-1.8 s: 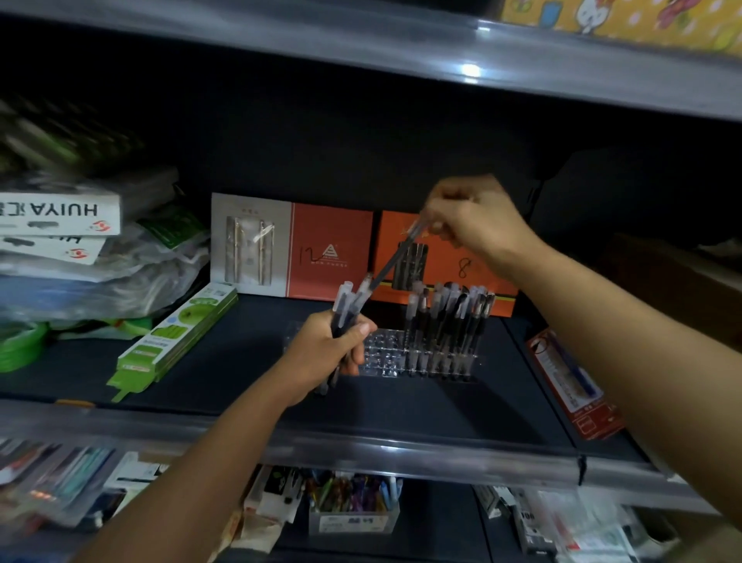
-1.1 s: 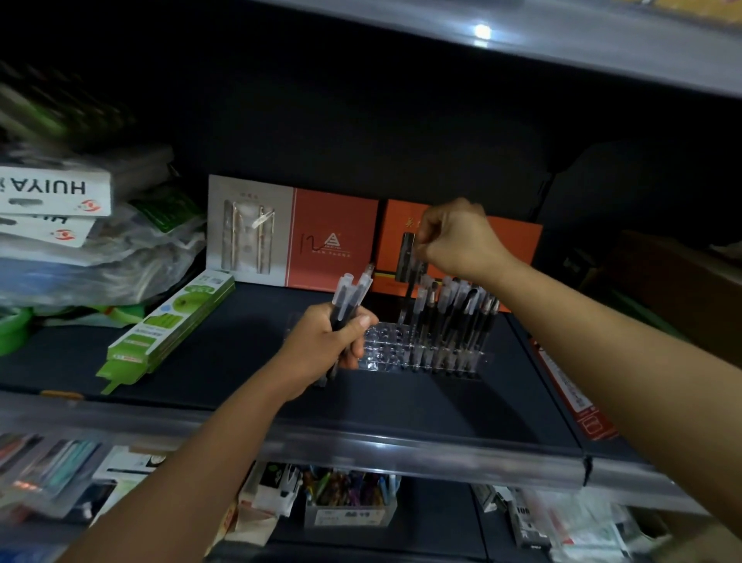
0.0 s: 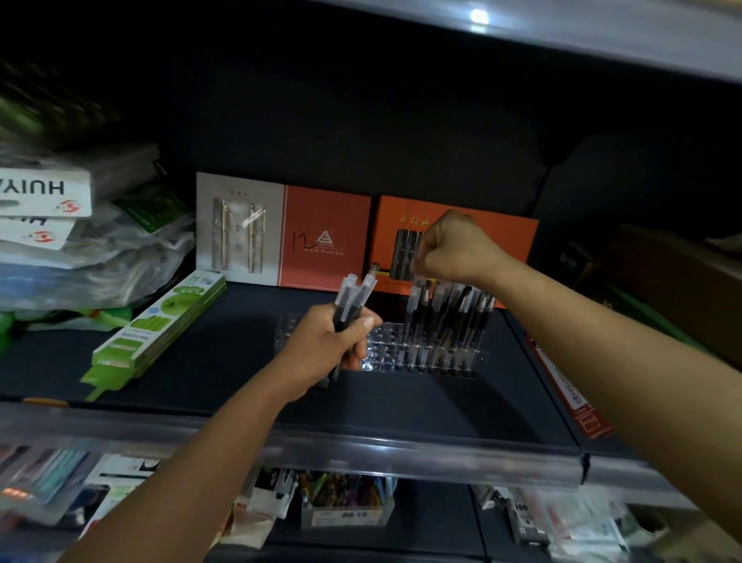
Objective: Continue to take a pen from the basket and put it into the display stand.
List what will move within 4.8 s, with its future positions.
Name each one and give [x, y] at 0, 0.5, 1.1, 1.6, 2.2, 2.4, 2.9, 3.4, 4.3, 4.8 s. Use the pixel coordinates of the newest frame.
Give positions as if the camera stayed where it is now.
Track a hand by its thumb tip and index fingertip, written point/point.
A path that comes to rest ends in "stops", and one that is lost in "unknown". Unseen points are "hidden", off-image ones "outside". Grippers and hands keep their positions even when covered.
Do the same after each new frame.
bunch of black gel pens: [342, 324] [346, 323] [353, 323] [332, 324] [338, 318] [339, 317] [339, 318] [339, 318] [345, 311] [314, 317]
black gel pen: hidden hidden [363, 307] [390, 242] [416, 278] [415, 286] [417, 314] [416, 315] hidden hidden
black gel pen: hidden hidden hidden hidden hidden hidden hidden hidden [355, 299] [396, 258]
left hand: [369, 318]/[379, 323] [374, 317]/[383, 322] [389, 313]/[394, 318] [359, 318]/[364, 324] [365, 307]/[374, 310] [365, 308]/[374, 311] [365, 309]/[375, 312] [367, 309]/[376, 312] [381, 300]/[390, 305] [341, 305]/[353, 309]
right hand: [419, 268]/[422, 272] [399, 254]/[399, 261] [368, 271]/[376, 272] [426, 188]/[428, 196] [418, 237]/[422, 238] [421, 249]/[422, 249] [418, 268]/[415, 270] [413, 268]/[410, 267] [371, 268]/[377, 269] [426, 198]/[430, 205]

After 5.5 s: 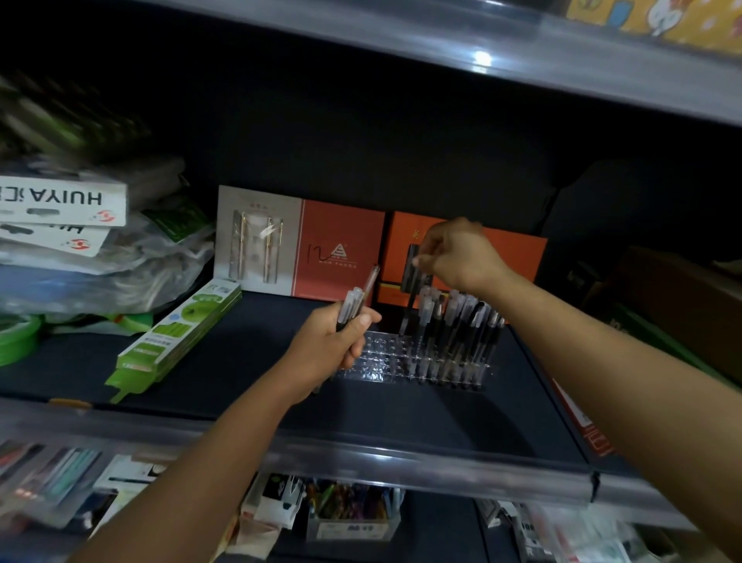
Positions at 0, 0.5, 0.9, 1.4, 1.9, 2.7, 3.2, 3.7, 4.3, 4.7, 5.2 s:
black gel pen: [412, 297] [411, 306] [409, 321] [406, 324] hidden hidden hidden hidden hidden hidden hidden
black gel pen: hidden hidden hidden hidden [349, 309] [417, 297] [414, 310] [413, 329] hidden hidden hidden
black gel pen: hidden hidden hidden hidden hidden hidden hidden hidden [358, 311] [361, 302] [409, 298]
left hand: [366, 314]/[379, 317] [370, 315]/[383, 318] [368, 314]/[381, 318] [371, 312]/[383, 317] [369, 309]/[381, 315] [350, 318]/[346, 333] [357, 317]/[356, 327] [361, 319]/[360, 333] [379, 312]/[384, 322] [362, 314]/[360, 324] [336, 321]/[331, 335]
right hand: [414, 255]/[425, 262] [413, 266]/[423, 270] [409, 283]/[414, 283] [370, 278]/[360, 262] [355, 279]/[365, 279] [435, 248]/[437, 251] [426, 268]/[429, 273] [420, 294]/[416, 298] [369, 309]/[361, 294] [392, 278]/[389, 276] [450, 268]/[447, 270]

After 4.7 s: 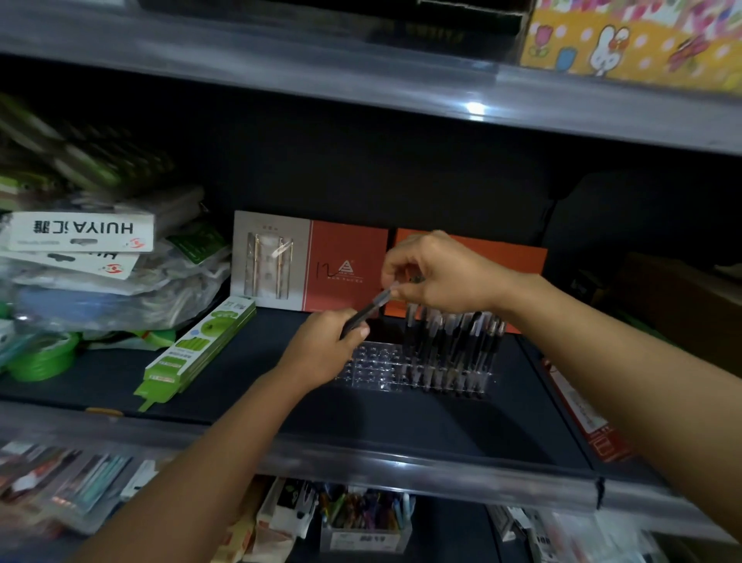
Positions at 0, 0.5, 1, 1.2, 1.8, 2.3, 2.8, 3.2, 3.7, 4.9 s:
black gel pen: [363, 315] [407, 310] [427, 328] [425, 332] [414, 343] [414, 344] [410, 346] hidden hidden hidden
black gel pen: hidden [343, 331] [349, 325] [353, 328] [351, 331] [330, 309] [320, 305] [330, 304] [349, 297] [406, 312]
left hand: [365, 325]/[364, 335] [342, 333]/[337, 346] [356, 325]/[345, 345] [358, 329]/[346, 347] [356, 332]/[344, 349] [335, 297]/[357, 308] [331, 303]/[339, 301] [339, 291]/[338, 291] [328, 290]/[330, 294] [346, 345]/[350, 345]
right hand: [390, 291]/[387, 289] [445, 281]/[442, 282] [452, 292]/[446, 294] [446, 296]/[439, 300] [424, 311]/[419, 313] [409, 297]/[409, 294] [405, 300]/[406, 300] [371, 313]/[377, 296] [386, 296]/[397, 298] [410, 274]/[415, 275]

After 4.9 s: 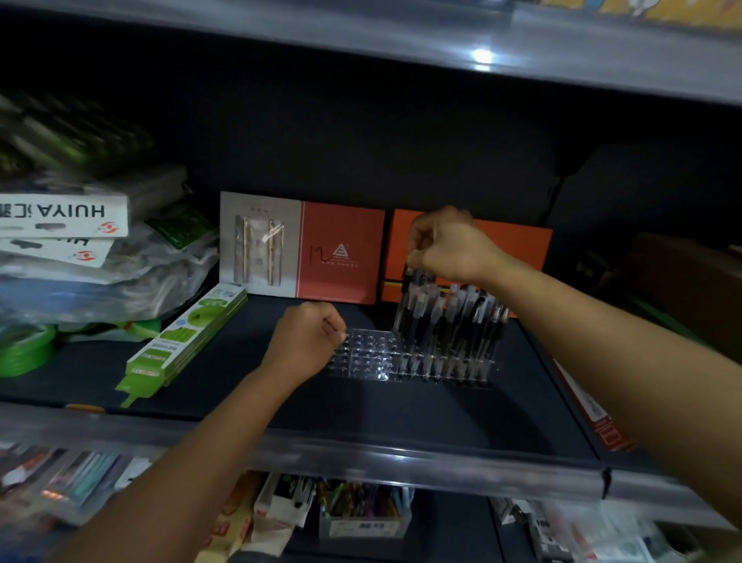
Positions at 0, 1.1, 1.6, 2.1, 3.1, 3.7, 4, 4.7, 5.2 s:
black gel pen: [403, 298] [397, 317] [394, 325] hidden hidden hidden hidden hidden hidden
left hand: [340, 334]/[345, 334] [346, 332]/[352, 333] [343, 329]/[349, 331] [265, 338]/[271, 333] outside outside outside outside outside
right hand: [408, 257]/[413, 259] [399, 277]/[411, 280] [396, 288]/[401, 283] [310, 331]/[310, 326] outside outside outside outside outside

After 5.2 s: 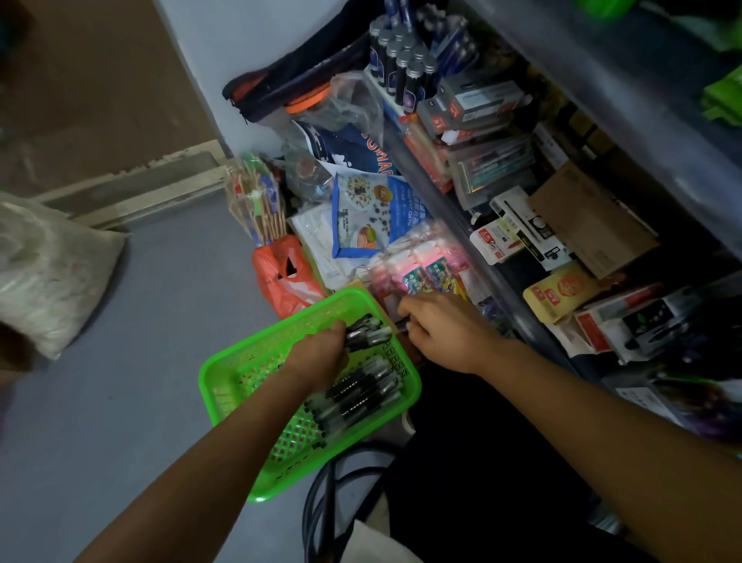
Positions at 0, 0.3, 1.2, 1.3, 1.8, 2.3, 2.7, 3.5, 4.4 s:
bunch of black gel pens: [344, 342] [367, 299] outside outside outside outside outside outside outside
left hand: [344, 349]/[338, 332] [381, 308]/[379, 306] outside outside outside outside outside outside outside
right hand: [411, 314]/[406, 311] [442, 287]/[432, 276] unknown

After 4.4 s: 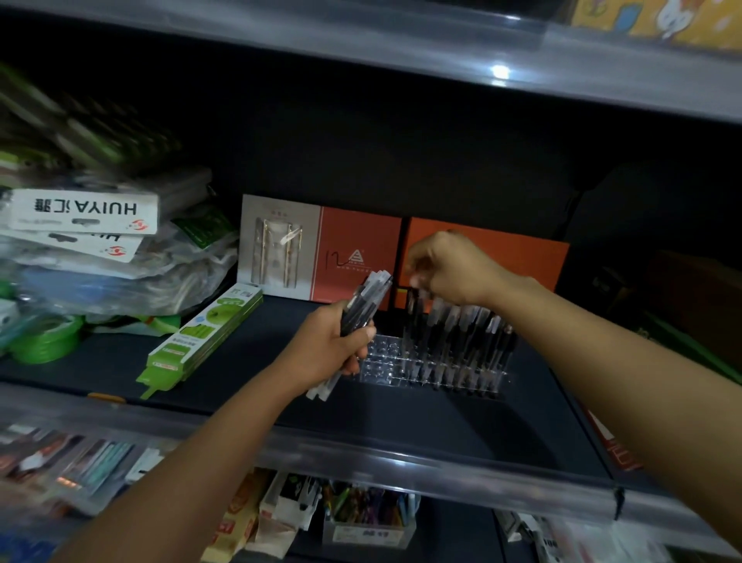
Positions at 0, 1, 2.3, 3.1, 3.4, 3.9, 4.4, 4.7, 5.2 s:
bunch of black gel pens: [349, 332] [336, 332] [354, 337] [359, 331] [357, 336] [329, 335] [327, 329] [336, 328] [338, 329]
black gel pen: hidden [407, 262] [413, 342] [410, 336] hidden hidden hidden hidden hidden
black gel pen: hidden hidden hidden [375, 316] [370, 320] [395, 265] [406, 289] [402, 304] [396, 322]
left hand: [372, 327]/[372, 331] [362, 323]/[361, 326] [378, 329]/[377, 331] [383, 327]/[383, 329] [384, 333]/[384, 330] [350, 331]/[348, 334] [345, 324]/[343, 329] [356, 322]/[356, 326] [358, 324]/[357, 328]
right hand: [415, 280]/[410, 277] [457, 204]/[451, 208] [417, 302]/[426, 302] [393, 287]/[382, 271] [388, 290]/[387, 290] [441, 222]/[433, 219] [429, 240]/[417, 246] [420, 263]/[406, 267] [400, 287]/[402, 283]

